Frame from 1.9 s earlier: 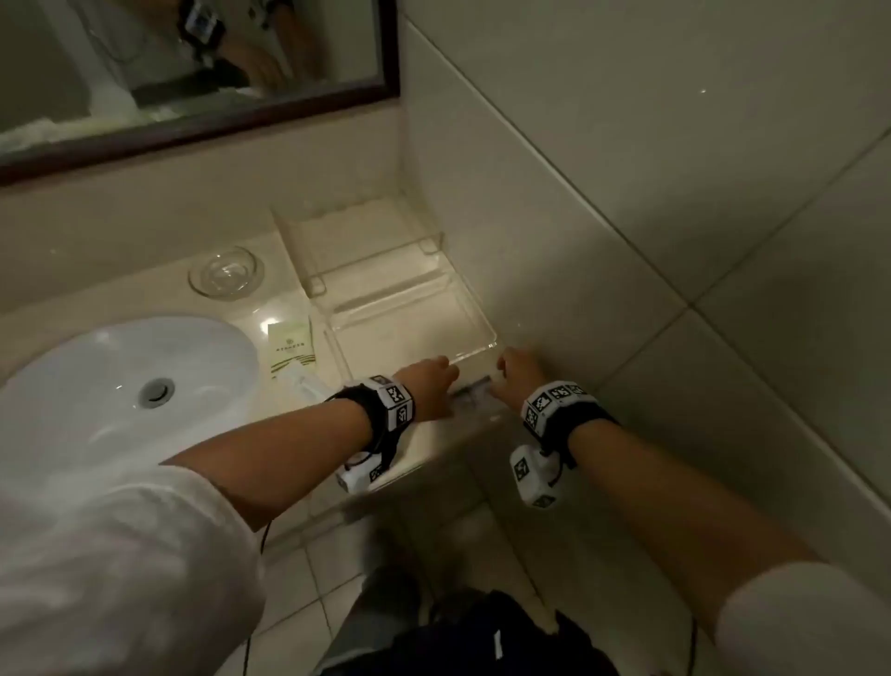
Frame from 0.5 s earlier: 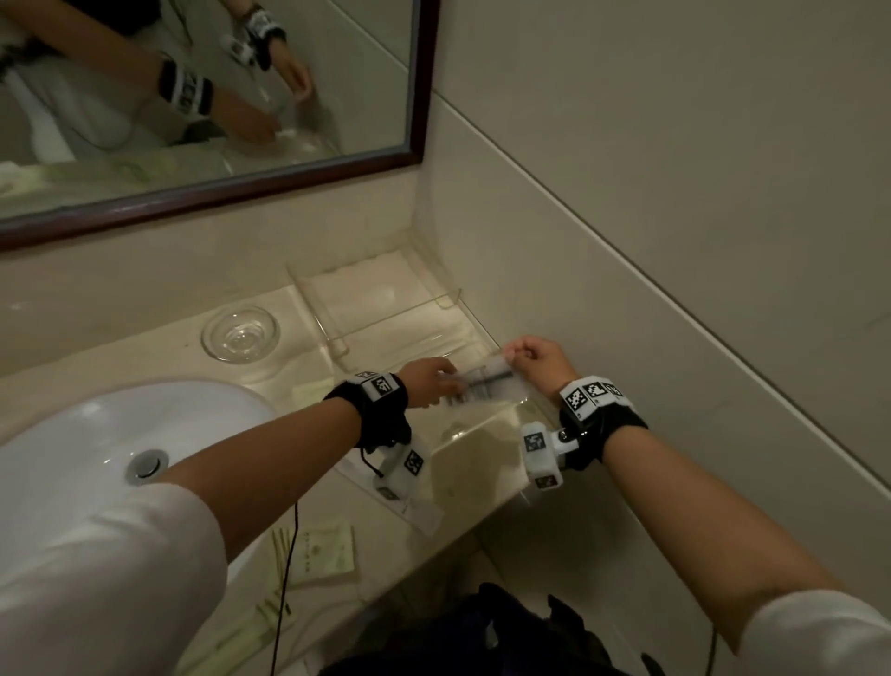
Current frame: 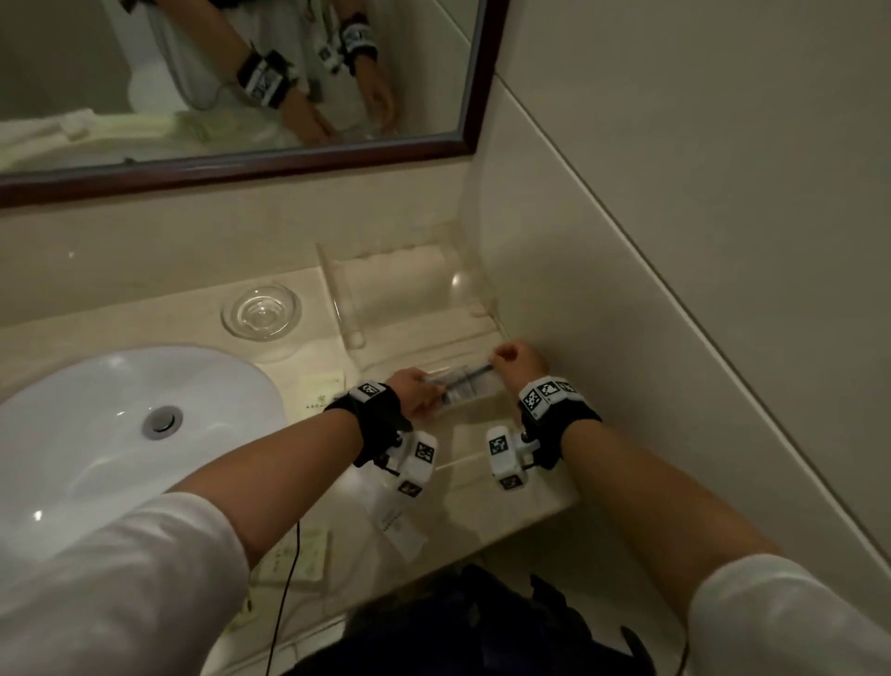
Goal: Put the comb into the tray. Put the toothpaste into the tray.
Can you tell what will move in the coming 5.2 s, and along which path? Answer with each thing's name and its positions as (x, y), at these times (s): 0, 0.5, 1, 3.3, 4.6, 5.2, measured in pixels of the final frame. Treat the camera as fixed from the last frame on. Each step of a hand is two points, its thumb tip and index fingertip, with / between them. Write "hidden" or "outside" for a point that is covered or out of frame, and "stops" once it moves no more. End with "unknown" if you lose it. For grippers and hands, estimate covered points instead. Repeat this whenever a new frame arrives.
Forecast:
long white packet: (388, 513) (388, 513) (388, 513) (388, 513) (388, 513) (351, 513)
left hand: (442, 391)/(440, 397) (441, 374)/(438, 377) (440, 371)/(436, 381) (444, 379)/(442, 382) (288, 426)/(280, 436) (332, 441)/(306, 423)
right hand: (490, 357)/(493, 356) (505, 357)/(497, 355) (511, 359)/(503, 355) (498, 378)/(499, 367) (342, 393)/(342, 377) (343, 484)/(361, 433)

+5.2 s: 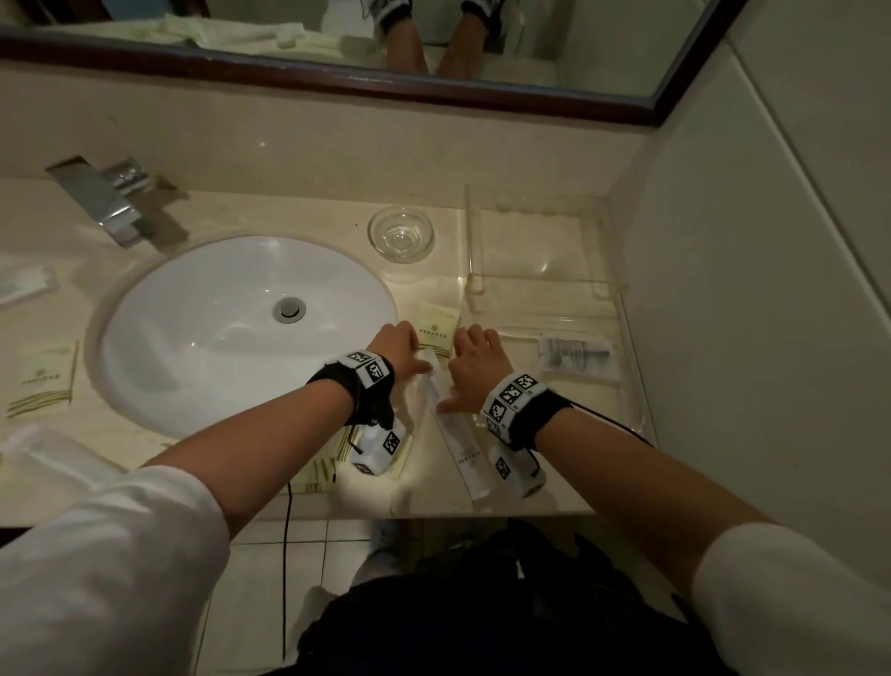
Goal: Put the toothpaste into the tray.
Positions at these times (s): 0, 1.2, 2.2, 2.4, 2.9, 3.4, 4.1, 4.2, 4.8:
long white packet: (455, 426) (475, 355) (553, 383) stops
left hand: (433, 368)/(415, 346) (421, 315)/(412, 318) (492, 365)/(494, 360) (493, 364)/(493, 359) (489, 366)/(492, 363) (485, 365)/(488, 358) (485, 364)/(491, 360) stops
right hand: (435, 409)/(461, 370) (505, 368)/(515, 373) (611, 386)/(598, 391) (609, 382)/(600, 389) (620, 380)/(615, 389) (621, 380)/(618, 388) (623, 388)/(626, 378) stops

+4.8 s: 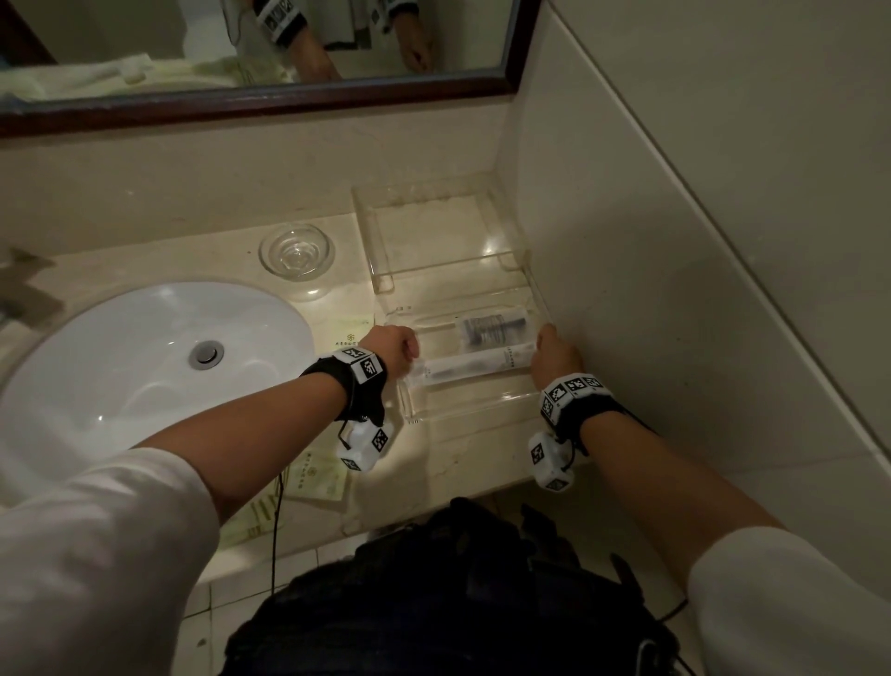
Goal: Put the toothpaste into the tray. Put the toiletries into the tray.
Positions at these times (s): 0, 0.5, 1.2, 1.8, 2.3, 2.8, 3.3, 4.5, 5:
long white packet: (476, 364) (455, 367) stops
pale yellow striped sachet: (349, 334) (349, 334) (349, 334) (349, 334) (342, 339) (360, 305) (409, 317) (429, 335) (427, 336)
left hand: (402, 357)/(416, 354) (387, 344)/(392, 334) (341, 365)/(310, 347) (349, 367)/(321, 351) (341, 360)/(319, 362) (336, 313)/(328, 311) (383, 315)/(379, 316) (401, 331)/(394, 338) (399, 332)/(395, 335)
right hand: (543, 348)/(542, 344) (520, 326)/(534, 323) (358, 343)/(362, 307) (361, 352)/(362, 308) (353, 331)/(361, 308) (389, 304)/(397, 305) (433, 322)/(446, 320) (453, 329)/(459, 330) (451, 331)/(457, 336)

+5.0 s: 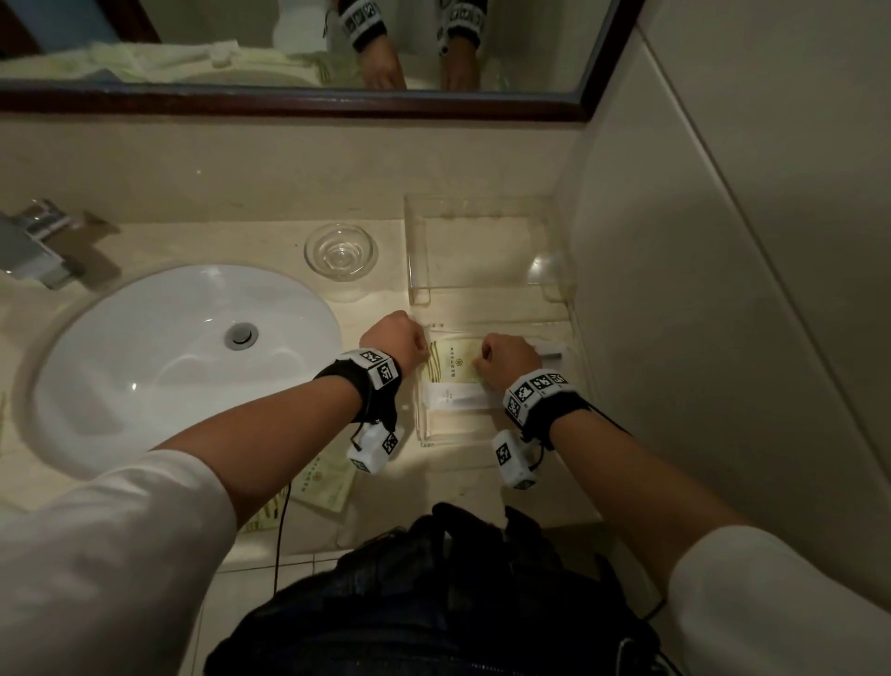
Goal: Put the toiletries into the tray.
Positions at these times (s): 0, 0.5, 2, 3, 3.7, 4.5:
pale yellow striped sachet: (454, 358) (454, 360) (459, 362) (472, 363) (456, 362) (456, 362)
left hand: (427, 349)/(422, 352) (424, 348)/(423, 348) (430, 372)/(438, 344) (450, 377)/(450, 347) (465, 403)/(460, 377) (411, 322)/(405, 315)
right hand: (479, 357)/(484, 363) (479, 359)/(486, 358) (478, 377)/(483, 354) (489, 376)/(495, 355) (502, 397)/(518, 375) (457, 339)/(470, 329)

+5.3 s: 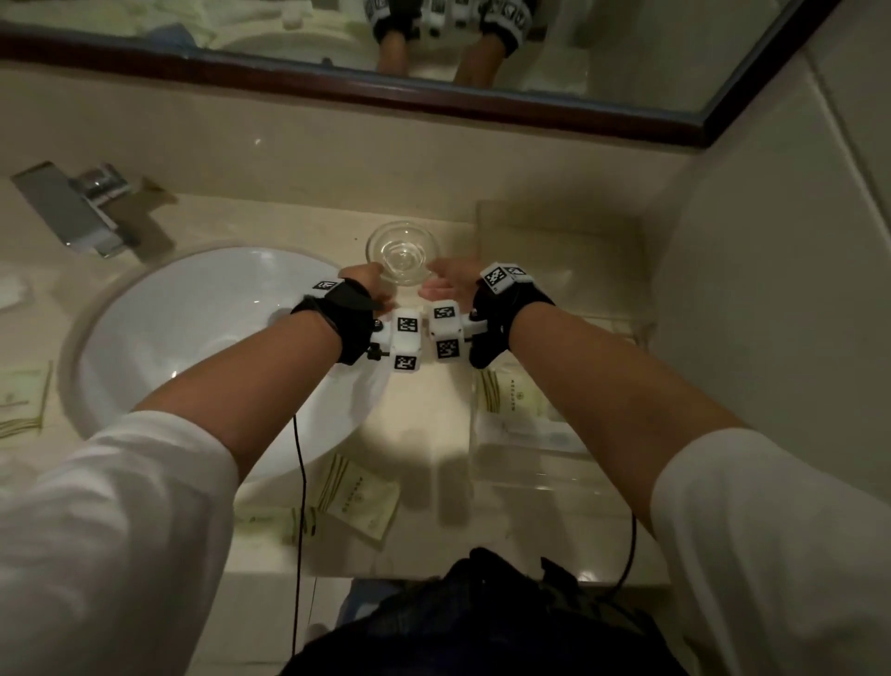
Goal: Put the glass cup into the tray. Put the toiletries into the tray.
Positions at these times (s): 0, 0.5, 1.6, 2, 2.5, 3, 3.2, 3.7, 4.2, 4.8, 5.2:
clear glass cup: (402, 252) (403, 254) (577, 251) (567, 246) stops
left hand: (385, 267)/(385, 274) (386, 274)/(391, 274) (553, 265)/(548, 263) (547, 256)/(538, 256) (547, 253)/(536, 253) (549, 251)/(547, 262) (550, 251)/(544, 264) (534, 239)/(530, 251) (462, 284)/(464, 288) (391, 387)/(393, 388) (357, 483)/(362, 448)
right hand: (426, 269)/(428, 277) (416, 255)/(413, 267) (594, 274)/(587, 283) (589, 269)/(578, 279) (586, 263)/(574, 278) (587, 260)/(574, 276) (586, 261)/(574, 277) (601, 257)/(605, 273) (582, 261)/(582, 272) (420, 385)/(430, 390) (370, 511)/(405, 473)

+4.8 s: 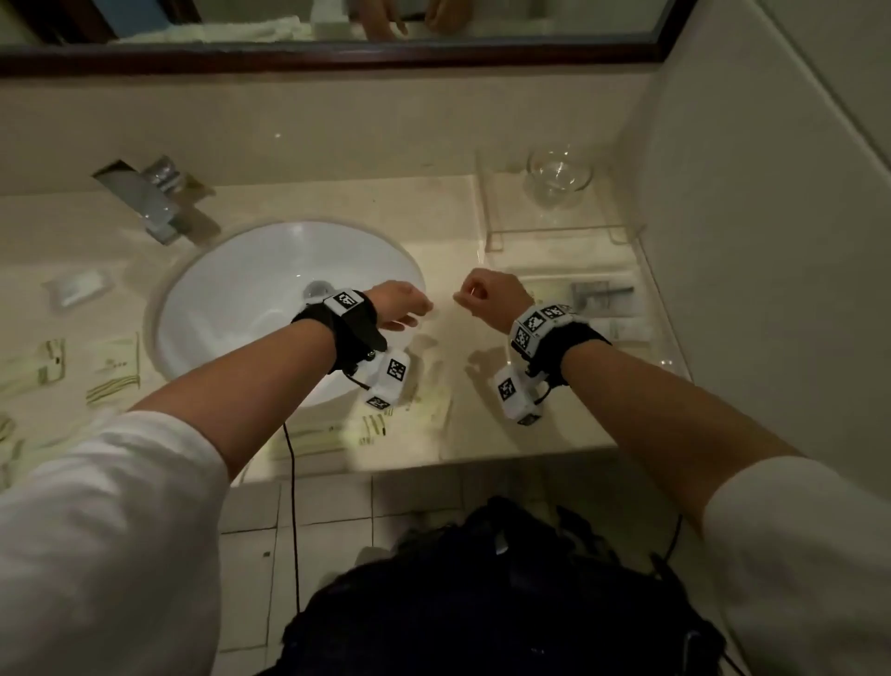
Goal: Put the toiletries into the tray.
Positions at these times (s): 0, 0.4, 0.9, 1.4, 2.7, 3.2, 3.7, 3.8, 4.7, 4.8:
pale yellow striped sachet: (418, 410) (418, 410) (419, 401) (451, 342) (539, 294) stops
left hand: (431, 298)/(431, 304) (416, 382)/(413, 359) (402, 398)/(405, 371) (434, 334)/(429, 322) (516, 277)/(511, 282) (509, 287)/(510, 282) (514, 308)/(518, 284) (515, 310)/(517, 284) (509, 308)/(516, 284) (509, 301)/(510, 302)
right hand: (456, 293)/(464, 297) (430, 403)/(453, 375) (437, 403)/(448, 384) (475, 328)/(484, 328) (562, 293)/(575, 309) (557, 300)/(572, 306) (555, 317)/(554, 290) (557, 313)/(552, 288) (561, 312)/(552, 288) (557, 311)/(553, 298)

